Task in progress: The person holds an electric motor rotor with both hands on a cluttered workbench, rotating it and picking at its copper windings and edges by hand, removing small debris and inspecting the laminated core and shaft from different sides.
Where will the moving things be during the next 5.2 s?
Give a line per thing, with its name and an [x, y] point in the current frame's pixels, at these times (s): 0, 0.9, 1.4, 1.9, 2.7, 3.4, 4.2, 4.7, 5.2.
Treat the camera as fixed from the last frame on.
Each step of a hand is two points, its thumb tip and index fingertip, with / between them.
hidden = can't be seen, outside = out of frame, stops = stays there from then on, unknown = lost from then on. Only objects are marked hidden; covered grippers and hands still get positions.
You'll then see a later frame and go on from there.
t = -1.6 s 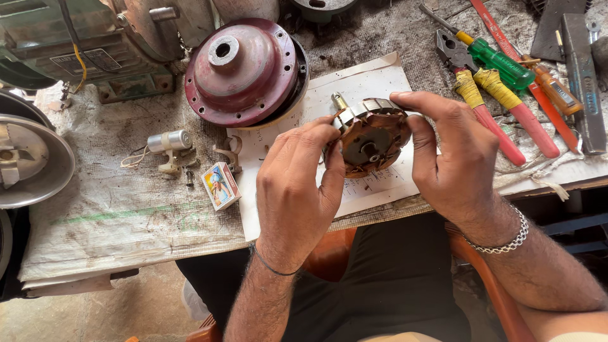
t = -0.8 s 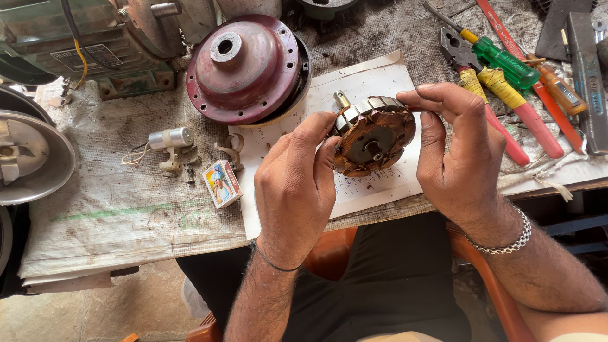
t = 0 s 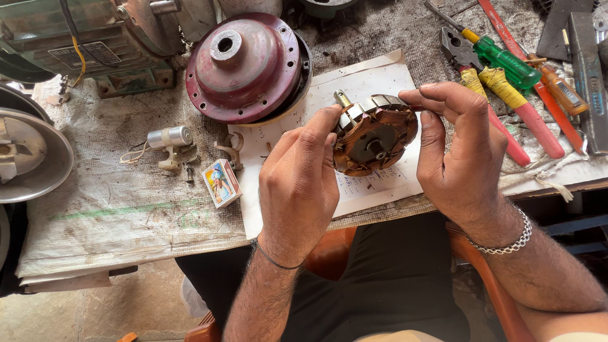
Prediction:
left hand: [330, 139]/[333, 106] [321, 138]/[304, 112] [336, 170]/[318, 123] [343, 176]/[331, 125] [343, 174]/[312, 100] [346, 169]/[319, 113] [348, 148]/[340, 134] [343, 151]/[342, 135] [348, 142]/[344, 135]
right hand: [427, 110]/[435, 92] [420, 113]/[431, 95] [411, 120]/[415, 98] [372, 152]/[405, 93] [402, 121]/[397, 93] [408, 121]/[411, 90] [410, 125]/[405, 95] [408, 123]/[405, 100] [406, 116]/[416, 110]

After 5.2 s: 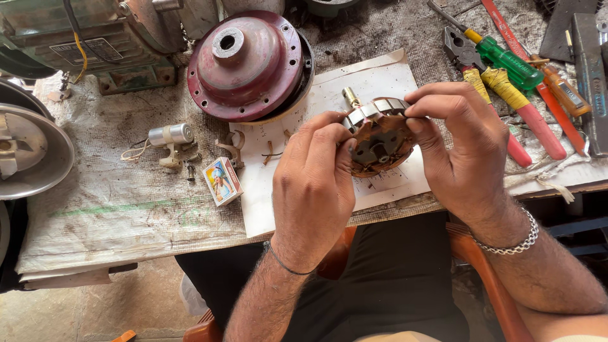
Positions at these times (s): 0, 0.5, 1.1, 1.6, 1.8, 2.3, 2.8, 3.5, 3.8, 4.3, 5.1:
left hand: [349, 142]/[345, 134] [356, 154]/[352, 140] [353, 150]/[344, 137] [351, 151]/[343, 134] [351, 151]/[343, 134] [346, 147]/[344, 134] [343, 140]/[332, 125] [337, 141]/[329, 127] [341, 142]/[327, 126] [344, 139]/[326, 125] [340, 137]/[323, 124]
right hand: [408, 116]/[417, 109] [425, 117]/[431, 118] [407, 126]/[418, 116] [399, 126]/[412, 117] [398, 126]/[411, 114] [399, 124]/[416, 111] [397, 125]/[414, 114] stops

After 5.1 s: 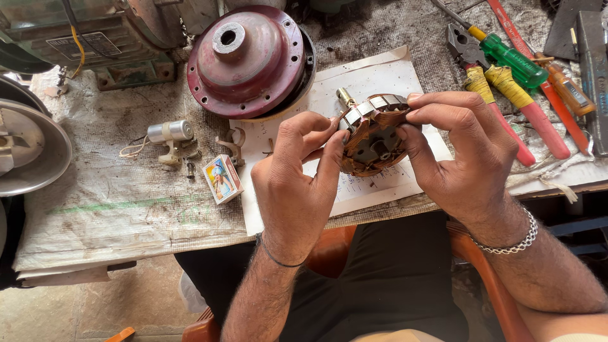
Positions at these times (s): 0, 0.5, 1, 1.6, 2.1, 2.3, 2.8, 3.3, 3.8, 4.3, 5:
left hand: [342, 135]/[325, 122] [341, 138]/[321, 121] [342, 134]/[324, 122] [350, 149]/[344, 135] [349, 148]/[342, 135] [347, 148]/[340, 135] [339, 152]/[335, 143] [347, 171]/[330, 123] [349, 174]/[334, 124] [351, 172]/[339, 132] [353, 173]/[338, 104]
right hand: [401, 125]/[417, 115] [400, 124]/[417, 114] [401, 125]/[414, 115] [401, 125]/[415, 114] [401, 124]/[417, 112] [401, 124]/[418, 112] [402, 123]/[419, 112] [412, 120]/[425, 99] stops

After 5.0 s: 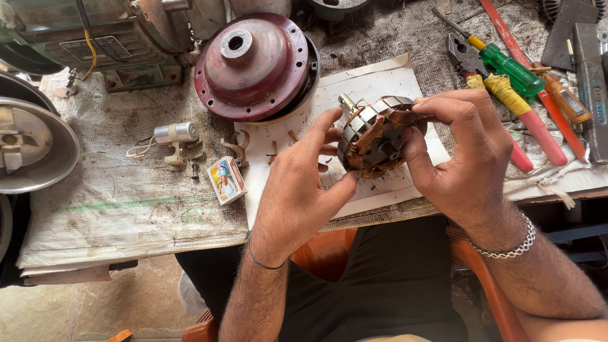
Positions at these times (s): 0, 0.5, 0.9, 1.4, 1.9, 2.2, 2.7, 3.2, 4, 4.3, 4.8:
left hand: [354, 176]/[341, 108] [351, 178]/[347, 113] [352, 178]/[342, 103] [348, 177]/[338, 99] [351, 177]/[334, 101] [350, 174]/[325, 97] [350, 174]/[331, 99] [351, 174]/[331, 100] [351, 174]/[337, 103] [352, 172]/[333, 104] [354, 172]/[333, 109]

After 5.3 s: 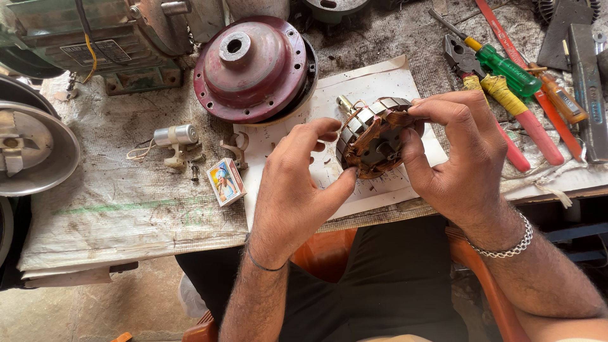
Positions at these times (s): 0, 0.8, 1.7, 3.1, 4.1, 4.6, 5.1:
left hand: [352, 173]/[337, 122] [340, 165]/[332, 119] [349, 163]/[336, 124] [360, 151]/[332, 110] [344, 142]/[344, 132] [361, 152]/[346, 114] [361, 153]/[354, 124]
right hand: [407, 129]/[419, 110] [403, 127]/[404, 102] [398, 133]/[406, 100] [394, 131]/[402, 100] [405, 125]/[404, 106] [385, 142]/[401, 103] [383, 145]/[404, 108]

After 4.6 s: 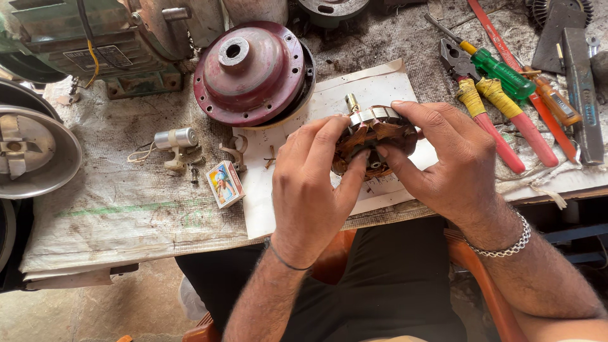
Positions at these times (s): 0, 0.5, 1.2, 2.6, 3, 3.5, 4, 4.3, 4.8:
left hand: [359, 154]/[344, 117] [358, 155]/[351, 126] [356, 160]/[346, 123] [359, 151]/[349, 116] [349, 174]/[329, 150] [350, 157]/[328, 130] [356, 154]/[334, 128] stops
right hand: [383, 144]/[398, 106] [380, 147]/[401, 111] [394, 146]/[402, 109] [394, 135]/[403, 104] [400, 131]/[408, 103] [390, 142]/[400, 102] [389, 138]/[402, 103] stops

